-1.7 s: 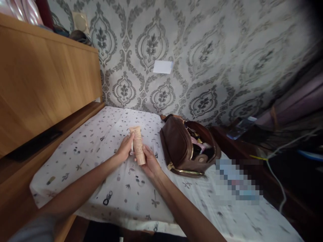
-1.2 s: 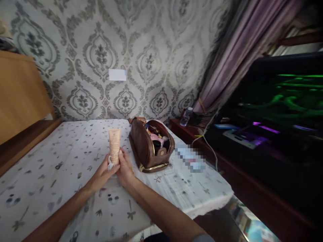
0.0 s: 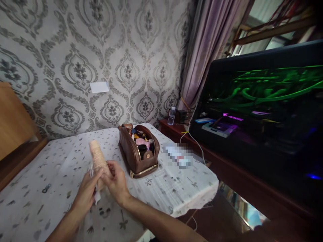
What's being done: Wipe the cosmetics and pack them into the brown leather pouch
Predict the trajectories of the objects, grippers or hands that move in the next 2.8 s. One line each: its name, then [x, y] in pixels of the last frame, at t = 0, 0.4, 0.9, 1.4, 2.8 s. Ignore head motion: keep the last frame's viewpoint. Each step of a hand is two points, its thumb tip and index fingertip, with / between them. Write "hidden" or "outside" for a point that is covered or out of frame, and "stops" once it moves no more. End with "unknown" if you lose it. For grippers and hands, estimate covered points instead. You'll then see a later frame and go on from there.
beige cosmetic tube: [99, 159] [129, 138] [147, 138] hidden [138, 136]
white wipe: [95, 188] [117, 150] [141, 129] [125, 127] [126, 128]
left hand: [105, 168]/[104, 165] [126, 150]/[125, 142] [136, 129]/[146, 124] [129, 125]/[130, 123] [132, 128]/[130, 131]
right hand: [99, 175]/[102, 165] [145, 135]/[134, 137] [148, 135]/[147, 130] unknown

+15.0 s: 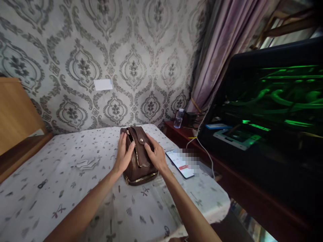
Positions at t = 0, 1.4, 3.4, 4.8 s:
left hand: [132, 142]/[127, 132] [124, 134]/[129, 134] [127, 121]/[125, 120] [128, 121]/[127, 125]
right hand: [144, 143]/[145, 134] [124, 146]/[132, 131] [124, 146]/[131, 132] [124, 147]/[128, 131]

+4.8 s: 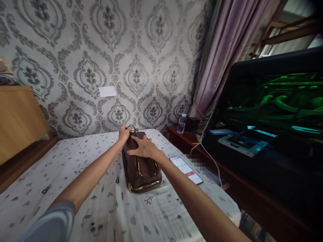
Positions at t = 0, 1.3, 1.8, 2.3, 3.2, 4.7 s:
left hand: [131, 127]/[130, 130] [139, 128]/[134, 128] unknown
right hand: [127, 153]/[132, 136] [128, 152]/[138, 138] [128, 152]/[139, 138] [128, 152]/[139, 137] [128, 151]/[139, 137] [128, 155]/[137, 141]

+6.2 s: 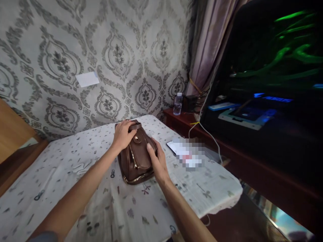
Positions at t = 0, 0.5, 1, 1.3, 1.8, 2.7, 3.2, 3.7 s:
left hand: [134, 129]/[136, 123] [133, 131]/[134, 124] [132, 131]/[135, 125] [132, 131]/[134, 125] [131, 128]/[133, 125] [135, 120]/[133, 123] [137, 121]/[134, 125] [140, 123]/[136, 126]
right hand: [148, 143]/[150, 137] [148, 143]/[149, 137] [150, 146]/[151, 137] [132, 156]/[144, 138] [126, 154]/[137, 137] [132, 153]/[136, 139] stops

